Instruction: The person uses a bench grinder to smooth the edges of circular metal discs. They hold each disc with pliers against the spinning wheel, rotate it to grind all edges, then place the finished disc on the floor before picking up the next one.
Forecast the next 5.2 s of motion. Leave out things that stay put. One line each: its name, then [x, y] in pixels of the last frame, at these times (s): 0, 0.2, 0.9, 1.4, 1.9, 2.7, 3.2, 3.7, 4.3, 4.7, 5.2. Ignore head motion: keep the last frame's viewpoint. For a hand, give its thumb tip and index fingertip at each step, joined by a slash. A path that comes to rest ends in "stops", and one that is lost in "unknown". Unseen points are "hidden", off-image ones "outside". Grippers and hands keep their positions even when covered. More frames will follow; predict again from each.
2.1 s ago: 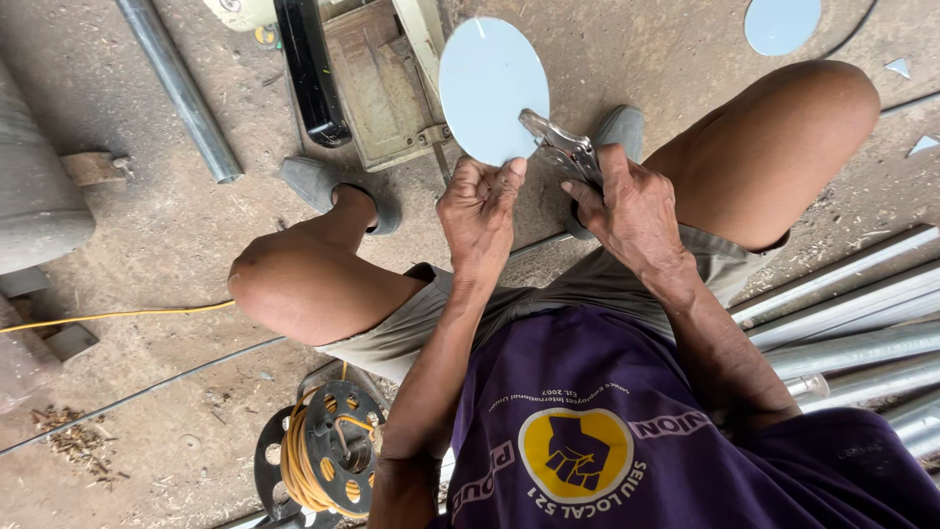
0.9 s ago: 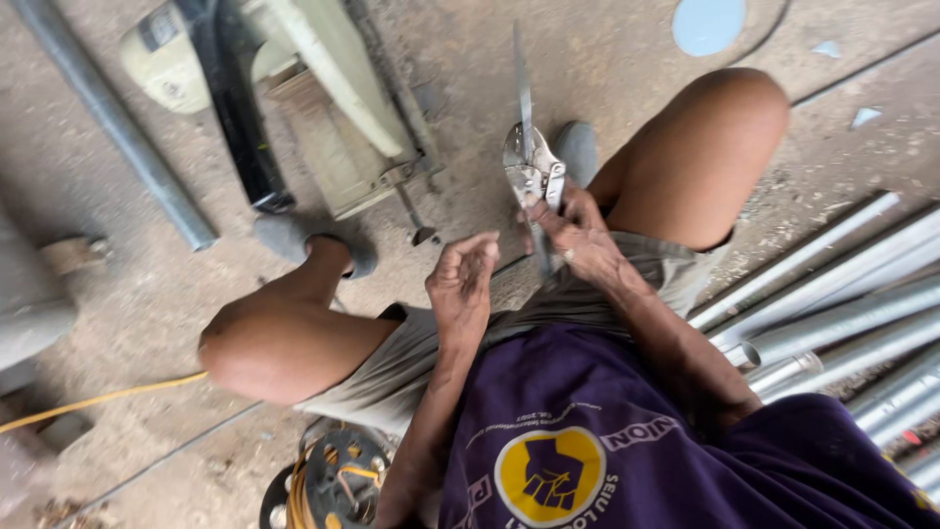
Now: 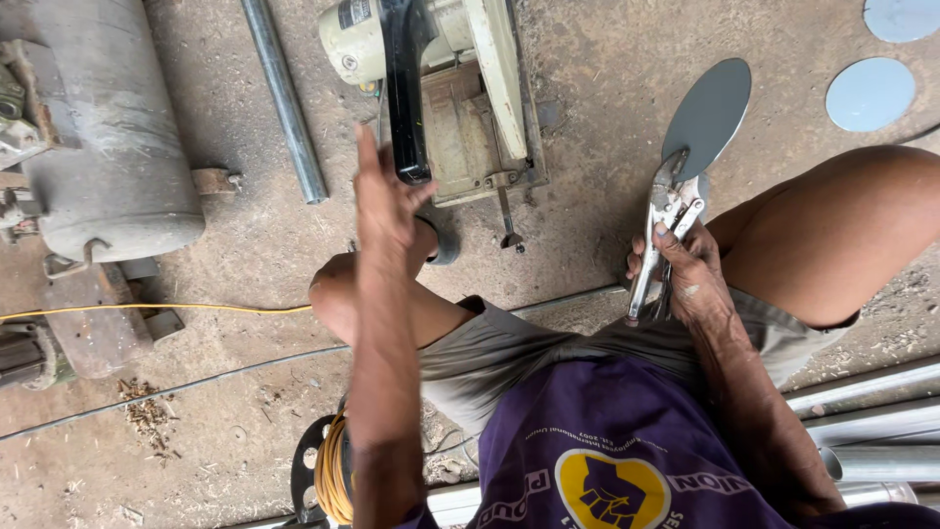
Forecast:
steel locking pliers: [664, 228] [667, 228] [685, 218] [649, 198] [624, 193] [742, 148] [634, 181] [618, 215] [572, 269] [578, 283] [568, 266]
light blue metal disc: [707, 119] [704, 123] [678, 122] [638, 80] [629, 110] [772, 76] [798, 115] [798, 115] [798, 115] [789, 108] [789, 105]
left hand: [354, 129]/[374, 127] [397, 74]/[415, 108] [394, 142]/[352, 119] [624, 211]/[637, 214] [610, 206]/[617, 231] [729, 142]/[714, 174] [635, 185]/[631, 202] [604, 212]/[601, 250] [587, 284]/[573, 284] [592, 296]/[576, 291] [587, 284]/[573, 283]
right hand: [658, 227]/[656, 222] [653, 231]/[647, 231] [672, 217]/[673, 196] [643, 195]/[652, 169] [622, 234]/[605, 253] [728, 177]/[700, 200] [644, 188]/[632, 201] [699, 203]/[686, 194] [786, 117]/[835, 88] [767, 139]/[812, 64] [806, 93]/[806, 96]

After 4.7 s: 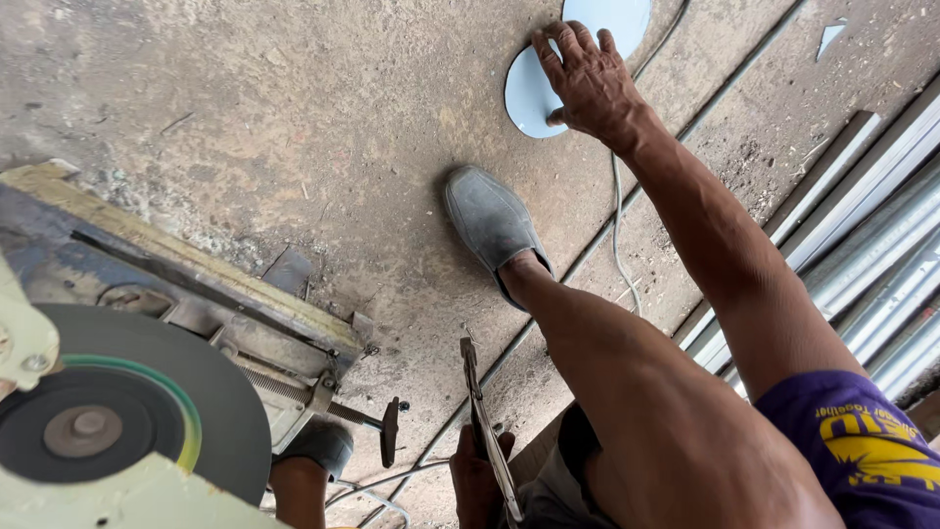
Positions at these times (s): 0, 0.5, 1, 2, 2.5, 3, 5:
steel locking pliers: [488, 426] [464, 410] [461, 396] [452, 266] [614, 39] [591, 83] hidden
light blue metal disc: [540, 91] [543, 111] [558, 87] stops
light blue metal disc: [609, 18] [609, 18] [598, 5] [588, 58] stops
left hand: [510, 433]/[493, 437] [496, 420]/[482, 424] [489, 405]/[479, 408] [470, 296]/[457, 295] [557, 238]/[535, 208] [544, 248]/[503, 219] [538, 240]/[510, 200]
right hand: [542, 132]/[526, 21] [547, 71]/[548, 70] outside [604, 260]/[517, 272] [662, 91]/[588, 42] [578, 137]/[567, 93] unknown

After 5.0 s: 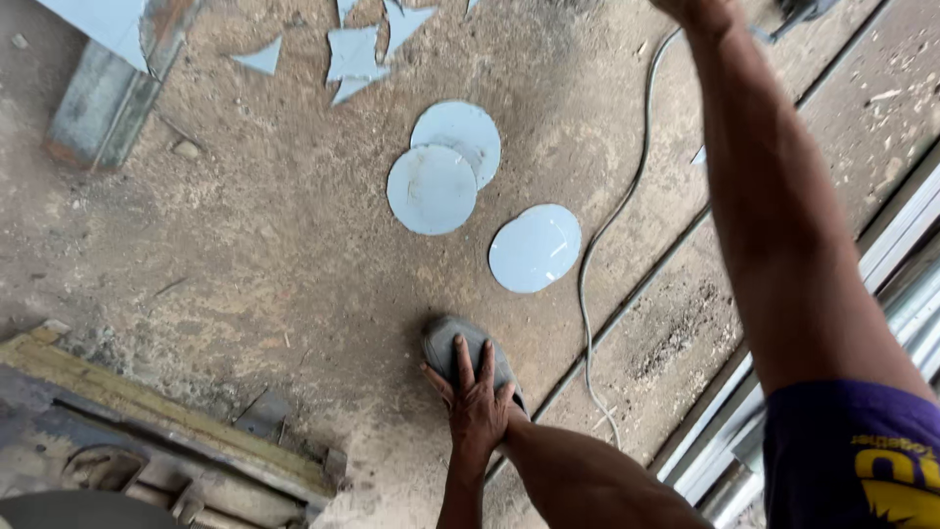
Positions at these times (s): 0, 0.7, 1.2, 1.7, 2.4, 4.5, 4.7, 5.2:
steel locking pliers: hidden hidden [579, 108] [517, 213] [521, 188] [543, 340] [521, 344] hidden
light blue metal disc with rough edge: hidden [547, 45] [502, 110] [482, 146] [456, 182] hidden [437, 354] [430, 508]
left hand: [512, 382]/[485, 342] [512, 385]/[485, 343] [512, 384]/[487, 341] [512, 382]/[486, 340] [514, 385]/[488, 339] [420, 278]/[408, 264] [409, 422]/[403, 413] outside

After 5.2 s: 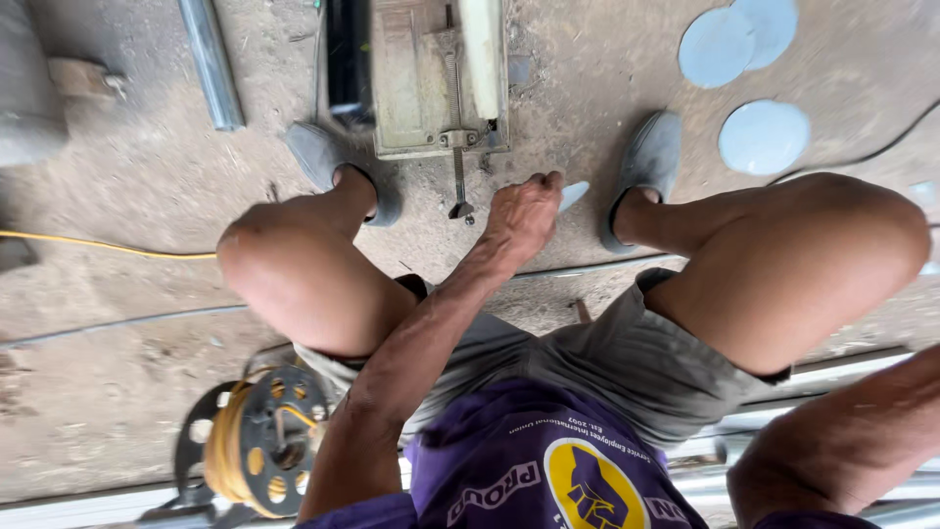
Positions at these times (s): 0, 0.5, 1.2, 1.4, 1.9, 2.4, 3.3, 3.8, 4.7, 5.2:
steel locking pliers: hidden hidden outside [885, 116] outside [911, 210] outside [603, 206] [571, 219] [558, 217]
light blue metal disc with rough edge: [567, 197] [579, 198] [601, 199] [582, 213] [582, 234] [588, 209] [540, 52] [455, 62] [488, 98] [500, 97]
left hand: [540, 205]/[545, 187] [566, 203]/[577, 197] [571, 172]/[585, 156] [568, 171]/[561, 179] [565, 173]/[554, 206] [552, 168]/[548, 191] [437, 16]/[464, 35] [360, 29]/[395, 53] [423, 52]/[447, 75] [424, 56]/[439, 63]
right hand: [930, 248]/[897, 259] outside outside [933, 88]/[921, 56] outside outside outside [575, 238]/[564, 208] [545, 251]/[548, 205] [536, 238]/[538, 174]

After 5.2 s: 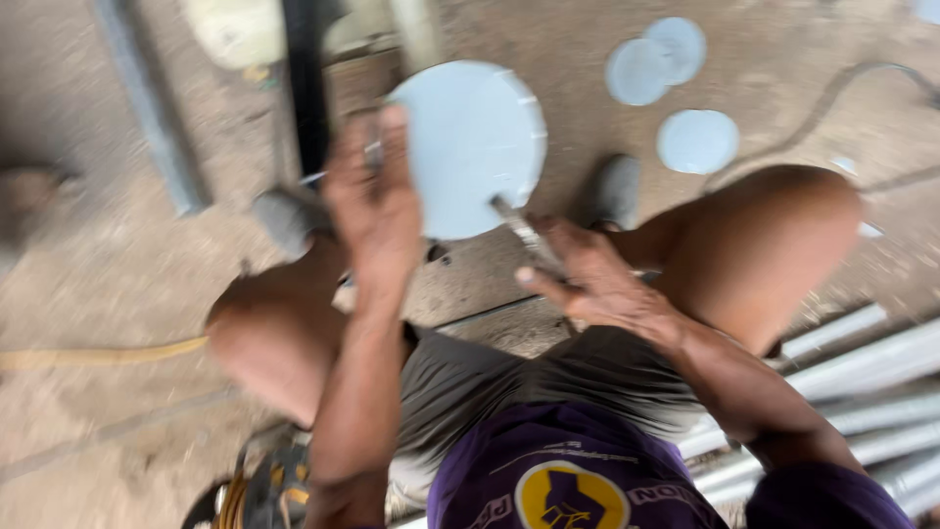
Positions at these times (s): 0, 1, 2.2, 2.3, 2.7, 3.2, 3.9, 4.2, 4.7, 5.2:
steel locking pliers: [535, 247] [509, 224] [621, 158] [629, 147] [645, 129] [748, 124] [727, 145] [674, 138] [623, 132] [631, 128]
light blue metal disc with rough edge: [463, 150] [465, 139] [642, 22] [647, 13] outside [791, 59] [705, 61] [672, 62] [626, 57] [615, 61]
left hand: [390, 126]/[403, 129] [505, 99]/[453, 73] [610, 267]/[589, 216] [614, 263]/[591, 225] [611, 269]/[598, 219] [325, 124]/[265, 100] [328, 45]/[326, 97] [322, 47]/[320, 98] [318, 52]/[321, 97] [338, 83]/[317, 97]
right hand: [518, 270]/[508, 211] [520, 261]/[511, 201] [572, 178]/[581, 196] [578, 183]/[584, 190] [606, 153]/[609, 171] [682, 139]/[687, 150] [685, 151]/[690, 158] [636, 159]/[647, 163] [595, 155]/[601, 148] [597, 139]/[600, 148]

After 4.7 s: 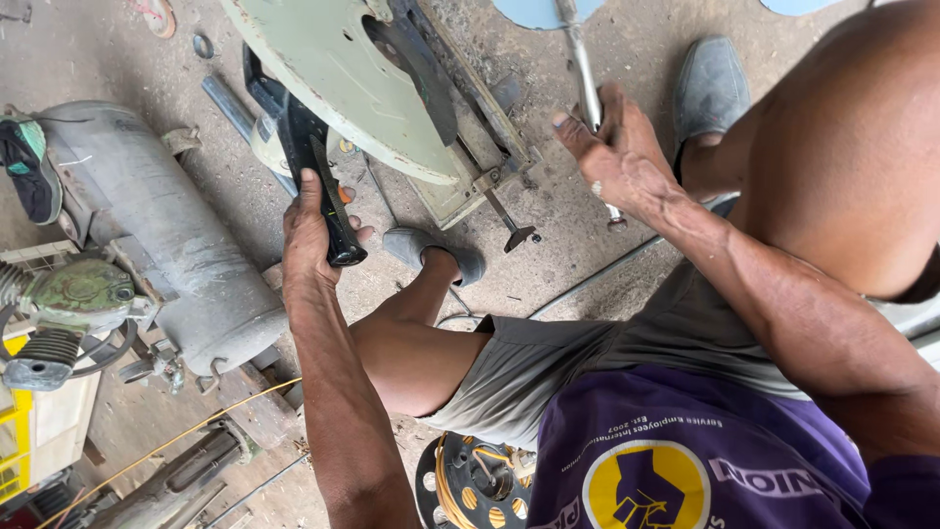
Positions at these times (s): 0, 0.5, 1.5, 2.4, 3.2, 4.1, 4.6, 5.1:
steel locking pliers: [585, 81] [587, 74] [565, 91] [475, 86] [472, 95] [500, 110] [481, 109] [474, 117]
light blue metal disc with rough edge: [546, 7] [547, 11] [547, 17] [443, 35] [441, 40] [477, 55] [467, 57] [463, 62]
left hand: [306, 168]/[335, 186] [331, 176]/[333, 186] [329, 179]/[321, 184] [349, 170]/[332, 173] [350, 160]/[333, 164] [343, 166]/[328, 167] stops
right hand: [556, 125]/[574, 105] [548, 111]/[571, 107] [537, 142]/[561, 110] [495, 120]/[495, 103] [492, 132]/[494, 115] [525, 143]/[522, 129] [484, 148]/[495, 131] [478, 157]/[487, 138]

